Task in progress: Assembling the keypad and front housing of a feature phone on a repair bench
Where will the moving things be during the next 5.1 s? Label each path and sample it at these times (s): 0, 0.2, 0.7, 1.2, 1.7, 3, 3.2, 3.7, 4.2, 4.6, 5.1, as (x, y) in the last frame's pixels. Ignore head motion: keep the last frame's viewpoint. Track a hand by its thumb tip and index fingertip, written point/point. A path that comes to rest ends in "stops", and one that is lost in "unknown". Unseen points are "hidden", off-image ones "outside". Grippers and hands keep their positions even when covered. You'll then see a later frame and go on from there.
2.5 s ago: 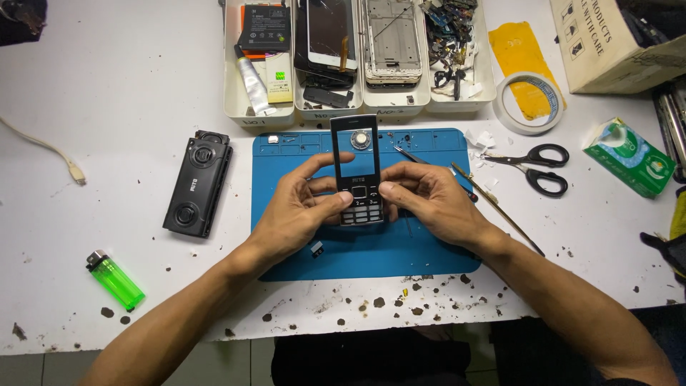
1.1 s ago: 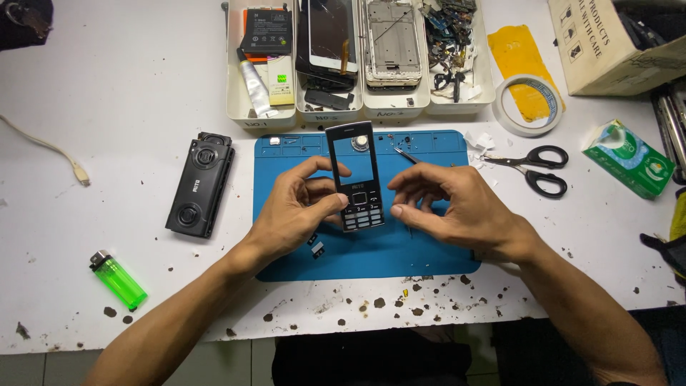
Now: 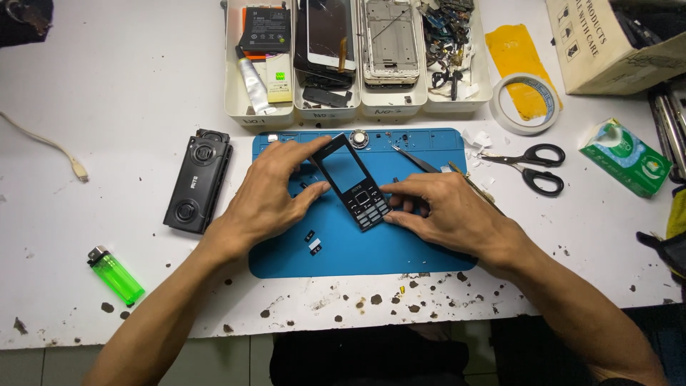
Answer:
black phone front housing with keypad: (350, 182) (352, 186) (354, 191) (355, 193) (357, 193) (357, 191) (358, 192) (340, 198) stops
small black screwdriver: hidden (397, 202) (397, 202) (397, 202) (397, 202) (397, 202) (397, 202) (400, 195) (403, 206) (406, 182) (399, 174)
left hand: (324, 180)/(328, 137) (324, 187)/(327, 144) (325, 193)/(326, 156) (327, 195)/(335, 161) (331, 192)/(341, 186) (341, 212)/(361, 190) (339, 212)/(368, 180) (345, 217)/(353, 182) (348, 217)/(368, 184) (349, 220)/(354, 185) (349, 220)/(351, 186)
right hand: (390, 216)/(383, 189) (391, 215)/(384, 192) (391, 217)/(385, 194) (389, 218)/(380, 195) (390, 193)/(387, 177) (390, 205)/(386, 175) (399, 209)/(389, 182) (414, 211)/(396, 206) (406, 205)/(407, 204) (403, 191)/(398, 183) (393, 183)/(378, 177)

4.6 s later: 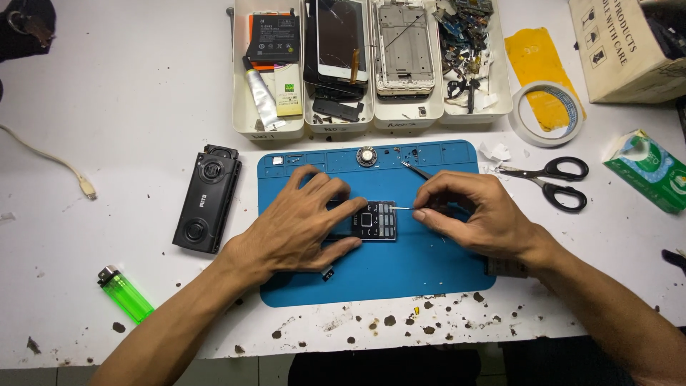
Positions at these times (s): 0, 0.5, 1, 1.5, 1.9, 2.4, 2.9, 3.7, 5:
right hand: (418, 212)/(412, 204) (407, 205)/(391, 198) (395, 187)/(388, 184) (391, 192)/(385, 190) (392, 192)/(384, 191) (393, 190)/(385, 188) (392, 192)/(384, 189) (394, 194)/(384, 194) (392, 195)/(384, 195)

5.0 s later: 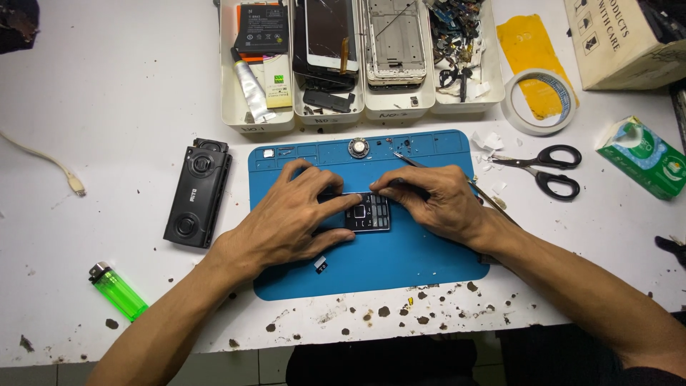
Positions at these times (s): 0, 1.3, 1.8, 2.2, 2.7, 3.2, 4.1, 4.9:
left hand: (354, 233)/(358, 201) (354, 231)/(350, 192) (356, 231)/(353, 193) (355, 232)/(354, 194) (355, 231)/(354, 194) (352, 231)/(353, 191) (354, 231)/(364, 196) (351, 223)/(358, 184)
right hand: (385, 186)/(377, 186) (403, 192)/(401, 161) (376, 242)/(371, 201) (375, 245)/(368, 197) (377, 230)/(376, 192) (375, 229)/(374, 190) (378, 203)/(365, 167) (384, 193)/(367, 166)

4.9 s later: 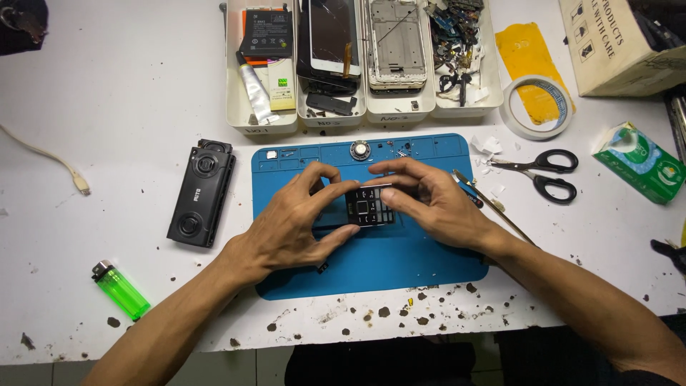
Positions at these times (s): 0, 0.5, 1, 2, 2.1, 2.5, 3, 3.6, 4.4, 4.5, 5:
black phone front housing with keypad: (349, 208) (352, 207) (348, 198) (330, 184) (330, 185) (335, 186) (338, 186) (337, 183) (363, 194) (368, 199) (377, 215)
small black screwdriver: hidden hidden hidden (370, 220) (380, 228) (422, 264) (428, 255) (420, 211) (420, 202) (420, 201) (421, 194)
left hand: (352, 223)/(360, 185) (354, 227)/(360, 185) (349, 219)/(354, 174) (338, 205)/(335, 153) (339, 206)/(336, 154) (338, 206)/(341, 153) (340, 206)/(344, 156) (338, 204)/(344, 154) (348, 214)/(374, 158) (342, 213)/(380, 165) (341, 219)/(395, 215)
right hand: (385, 194)/(368, 168) (379, 224)/(365, 182) (378, 224)/(366, 179) (367, 240)/(367, 229) (368, 234)/(365, 225) (389, 234)/(384, 225) (419, 260)/(416, 245) (423, 213)/(425, 210) (395, 232)/(394, 182) (394, 238)/(397, 188) (385, 263)/(405, 238)

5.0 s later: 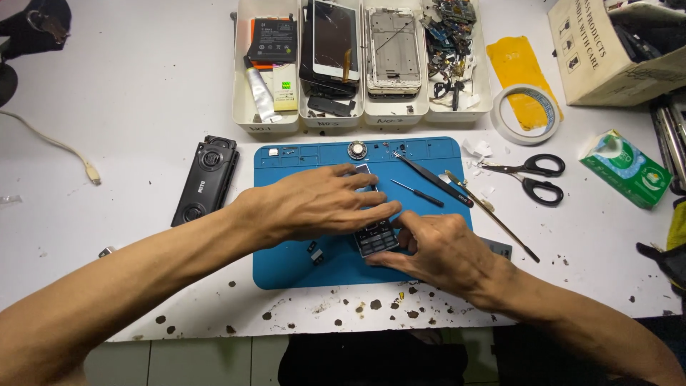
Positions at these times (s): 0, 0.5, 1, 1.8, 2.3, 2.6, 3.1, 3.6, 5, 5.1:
left hand: (336, 214)/(388, 210) (326, 209)/(358, 205) (321, 237)/(356, 240) (321, 242)/(355, 237) (306, 196)/(311, 197) (269, 165)/(255, 185) (291, 180)/(285, 186) (285, 173)/(290, 173) (277, 212)/(291, 203) (277, 213)/(290, 206)
right hand: (377, 256)/(397, 233) (383, 257)/(380, 226) (386, 265)/(377, 234) (384, 274)/(368, 236) (396, 234)/(410, 225) (423, 183)/(415, 182) (369, 266)/(353, 234) (367, 257)/(362, 236) (380, 251)/(373, 171) (381, 252)/(373, 171)

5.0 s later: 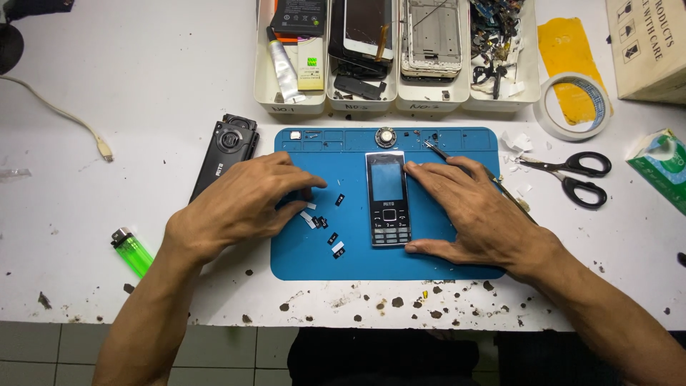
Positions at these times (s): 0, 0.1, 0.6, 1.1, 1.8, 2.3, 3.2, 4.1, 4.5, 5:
small white keypad key: (311, 206) (311, 206) (313, 201) (316, 196) (316, 197) (316, 197) (398, 227) stops
left hand: (301, 201)/(316, 192) (300, 203)/(314, 196) (307, 188)/(317, 189) (301, 200)/(312, 199) (309, 199)/(306, 193) (309, 199)/(306, 194) (392, 227)/(385, 237) (387, 216)/(390, 231) (387, 221)/(388, 235) (388, 223)/(388, 239)
right hand: (407, 248)/(406, 163) (408, 249)/(406, 163) (408, 249)/(408, 165) (409, 251)/(408, 166) (415, 244)/(418, 159) (420, 223)/(426, 160) (407, 229)/(394, 230) (408, 224)/(401, 228) (408, 225)/(398, 231) (410, 226)/(397, 234)

